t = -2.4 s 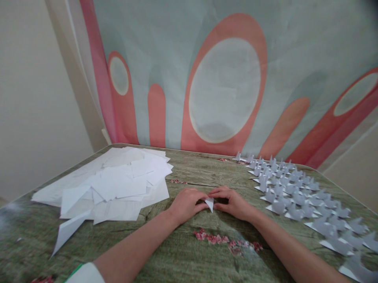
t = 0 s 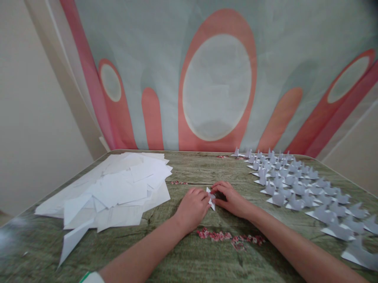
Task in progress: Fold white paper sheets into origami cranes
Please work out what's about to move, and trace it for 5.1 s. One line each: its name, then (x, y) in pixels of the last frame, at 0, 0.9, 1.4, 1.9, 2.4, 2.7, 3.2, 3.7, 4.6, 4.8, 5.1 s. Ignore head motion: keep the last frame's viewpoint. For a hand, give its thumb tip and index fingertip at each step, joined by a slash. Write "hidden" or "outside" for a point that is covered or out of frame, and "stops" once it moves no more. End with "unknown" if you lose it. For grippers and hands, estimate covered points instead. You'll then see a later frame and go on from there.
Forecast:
left hand: (212, 206)/(214, 200) (216, 217)/(216, 201) (219, 225)/(216, 201) (220, 225)/(216, 202) (220, 225)/(216, 202) (219, 225)/(215, 201) (214, 216)/(215, 203) (206, 200)/(209, 195) stops
right hand: (214, 200)/(211, 195) (220, 202)/(208, 195) (216, 196)/(208, 189) (216, 196)/(207, 188) (233, 196)/(213, 188) (225, 206)/(212, 199) (225, 204)/(212, 199) (222, 205)/(212, 202) stops

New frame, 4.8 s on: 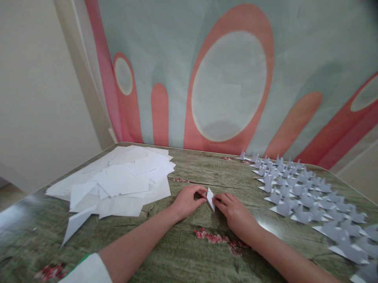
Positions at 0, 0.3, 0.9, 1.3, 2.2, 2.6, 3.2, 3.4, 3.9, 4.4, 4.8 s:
left hand: (206, 201)/(209, 194) (208, 201)/(211, 195) (208, 204)/(212, 197) (209, 204)/(212, 197) (211, 206)/(212, 198) (210, 206)/(213, 198) (212, 209)/(217, 201) (213, 211)/(217, 201) (212, 211)/(217, 204) (214, 215)/(216, 205) (214, 217)/(216, 205)

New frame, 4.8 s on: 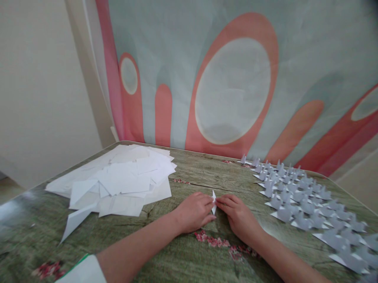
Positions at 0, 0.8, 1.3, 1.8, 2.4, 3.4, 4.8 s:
left hand: (215, 220)/(217, 207) (217, 220)/(216, 210) (215, 215)/(218, 201) (218, 218)/(218, 200) (218, 218)/(218, 200) (208, 203)/(212, 193) (214, 214)/(219, 193)

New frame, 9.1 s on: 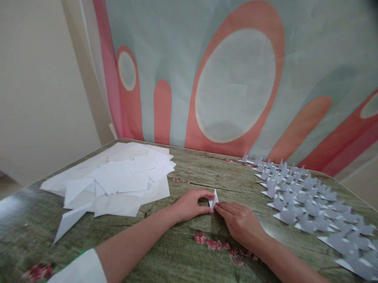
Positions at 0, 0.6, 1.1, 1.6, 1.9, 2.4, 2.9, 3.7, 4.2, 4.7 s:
left hand: (214, 213)/(217, 199) (214, 213)/(217, 199) (213, 213)/(217, 199) (213, 211)/(217, 199) (213, 215)/(217, 199) (213, 212)/(217, 199) (213, 202)/(218, 199) (210, 199)/(213, 198) stops
right hand: (225, 215)/(214, 209) (224, 215)/(213, 210) (225, 215)/(213, 211) (226, 215)/(213, 211) (225, 216)/(213, 212) (225, 215)/(213, 211) (223, 214)/(213, 211) (225, 215)/(212, 210) (216, 207)/(214, 206) (215, 202)/(215, 203)

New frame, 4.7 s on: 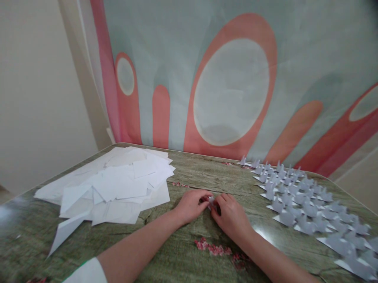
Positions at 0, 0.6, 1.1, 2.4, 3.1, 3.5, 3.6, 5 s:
left hand: (207, 204)/(213, 198) (211, 201)/(213, 199) (207, 198)/(209, 187) (205, 200)/(211, 188) (206, 201)/(208, 200) (211, 214)/(210, 207) (218, 223)/(212, 206) (215, 236)/(212, 206)

